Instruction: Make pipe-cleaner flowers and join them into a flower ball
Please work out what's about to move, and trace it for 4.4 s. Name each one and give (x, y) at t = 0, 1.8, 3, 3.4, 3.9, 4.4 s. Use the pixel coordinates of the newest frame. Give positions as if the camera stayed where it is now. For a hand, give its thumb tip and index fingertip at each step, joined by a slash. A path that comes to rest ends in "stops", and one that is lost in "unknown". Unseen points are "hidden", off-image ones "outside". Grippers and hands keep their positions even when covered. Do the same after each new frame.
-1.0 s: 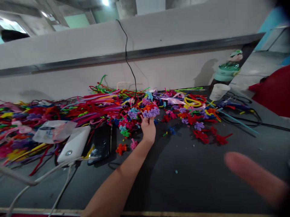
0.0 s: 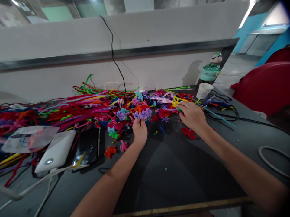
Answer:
multicolored pipe-cleaner flower bunch: (142, 113) (144, 114) (149, 113) (154, 117) (157, 118) (159, 120)
green pipe-cleaner flower: hidden hidden (166, 113) (164, 119) (168, 120) (168, 118)
left hand: (143, 117)/(145, 116) (143, 118)/(145, 119) (150, 117)/(150, 116) (156, 120)/(157, 120) (160, 122)/(160, 122) (161, 124)/(160, 122)

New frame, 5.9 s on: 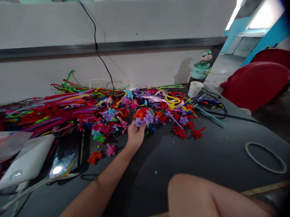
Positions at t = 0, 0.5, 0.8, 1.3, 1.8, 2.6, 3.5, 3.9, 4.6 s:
multicolored pipe-cleaner flower bunch: (143, 117) (148, 118) (146, 118) (141, 116) (140, 116) (142, 118) (155, 132) (158, 132) (153, 125)
green pipe-cleaner flower: (151, 112) (155, 114) (154, 113) (149, 111) (147, 111) (151, 114) (168, 129) (172, 131) (166, 124)
pink pipe-cleaner flower: hidden hidden hidden hidden (163, 105) (158, 120) (162, 117) (163, 118) (159, 115)
purple pipe-cleaner flower: (184, 121) (184, 121) (184, 121) (184, 121) (170, 125) (167, 149) stops
left hand: (147, 122)/(145, 118) (147, 123)/(146, 119) (147, 123)/(146, 118) (144, 120)/(143, 118) (143, 119)/(142, 116) (146, 121)/(146, 120) (153, 133)/(155, 133) (155, 134)/(155, 137) (151, 130)/(153, 128)

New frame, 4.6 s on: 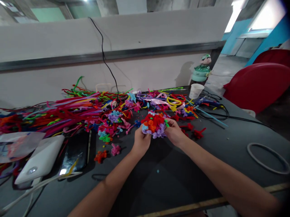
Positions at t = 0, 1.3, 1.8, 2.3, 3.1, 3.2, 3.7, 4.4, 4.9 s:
multicolored pipe-cleaner flower bunch: (154, 125) (146, 117) (138, 114) (141, 115) (146, 118) (146, 119) (145, 117) (142, 115) (149, 120)
green pipe-cleaner flower: (166, 124) (156, 124) (152, 126) (150, 128) (156, 125) (156, 125) (163, 111) (157, 120) (160, 117)
pink pipe-cleaner flower: (159, 115) (166, 116) (163, 123) (159, 127) (169, 120) (169, 120) (175, 118) (165, 122) (170, 124)
left hand: (152, 130)/(155, 128) (152, 123)/(151, 125) (144, 119)/(143, 120) (146, 120)/(146, 122) (151, 123)/(150, 123) (152, 123)/(151, 123) (149, 122)/(149, 121) (147, 121)/(146, 121) (152, 125)/(151, 123)
right hand: (160, 126)/(158, 123) (162, 120)/(165, 121) (157, 125)/(164, 129) (157, 130)/(163, 132) (155, 121)/(157, 121) (155, 121)/(158, 121) (163, 115)/(167, 119) (155, 124)/(161, 126) (155, 124)/(158, 125)

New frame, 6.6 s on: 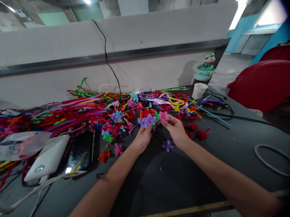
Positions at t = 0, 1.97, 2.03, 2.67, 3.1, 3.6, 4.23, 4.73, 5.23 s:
multicolored pipe-cleaner flower bunch: (148, 118) (157, 126) (157, 126) (135, 114) (136, 112) (137, 114) (141, 115) (141, 115) (159, 126)
green pipe-cleaner flower: (157, 116) hidden hidden hidden hidden hidden hidden hidden (169, 126)
lavender and light blue pipe-cleaner flower: (184, 111) (184, 111) (184, 111) (184, 111) (184, 111) (184, 111) hidden hidden (167, 115)
left hand: (154, 122)/(153, 122) (154, 130)/(158, 130) (154, 129)/(158, 131) (139, 117)/(143, 123) (140, 116)/(143, 124) (140, 118)/(143, 127) (144, 120)/(146, 127) (143, 119)/(147, 125) (158, 131)/(159, 128)

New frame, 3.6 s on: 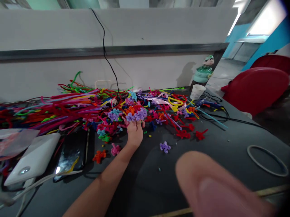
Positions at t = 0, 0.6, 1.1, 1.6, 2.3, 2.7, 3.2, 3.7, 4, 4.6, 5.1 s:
multicolored pipe-cleaner flower bunch: (136, 113) (140, 115) (139, 115) (158, 126) (163, 130) (160, 129) (158, 126) (153, 119) (153, 118) (147, 115) (152, 118)
green pipe-cleaner flower: hidden hidden hidden (169, 126) (175, 132) (173, 132) (170, 128) (160, 123) (153, 120) (146, 114) (161, 118)
pink pipe-cleaner flower: hidden hidden hidden hidden hidden hidden hidden (156, 135) (150, 133) (142, 126) (156, 126)
lavender and light blue pipe-cleaner flower: (183, 112) hidden hidden (166, 115) hidden hidden hidden (163, 116) (160, 116) (153, 113) hidden
left hand: (139, 118)/(142, 127) (143, 119)/(144, 127) (141, 119)/(145, 125) (157, 132)/(158, 128) (158, 132)/(159, 132) (156, 133)/(158, 134) (156, 131)/(158, 129) (156, 126)/(155, 134) (154, 122)/(152, 130) (148, 118)/(146, 127) (153, 123)/(153, 130)

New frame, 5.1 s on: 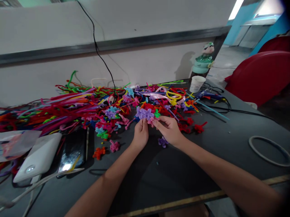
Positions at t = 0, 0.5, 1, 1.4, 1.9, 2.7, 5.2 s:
multicolored pipe-cleaner flower bunch: (147, 113) (148, 115) (148, 114) (148, 112) (148, 113) (148, 114) (152, 130)
green pipe-cleaner flower: (157, 113) (160, 112) (158, 112) (152, 111) (155, 111) (154, 114) (162, 132)
pink pipe-cleaner flower: (152, 121) (159, 120) (155, 122) (154, 121) (160, 115) (159, 116) hidden
lavender and light blue pipe-cleaner flower: hidden hidden hidden (157, 110) hidden hidden (159, 122)
left hand: (149, 118)/(150, 125) (152, 123)/(155, 127) (151, 120)/(152, 127) (151, 119)/(152, 124) (151, 119)/(154, 124) (153, 121)/(154, 126) (158, 133)/(156, 130)
right hand: (153, 122)/(151, 125) (158, 119)/(156, 126) (156, 122)/(152, 124) (155, 122)/(153, 126) (161, 115)/(159, 121) (160, 118)/(158, 122) (157, 135)/(159, 138)

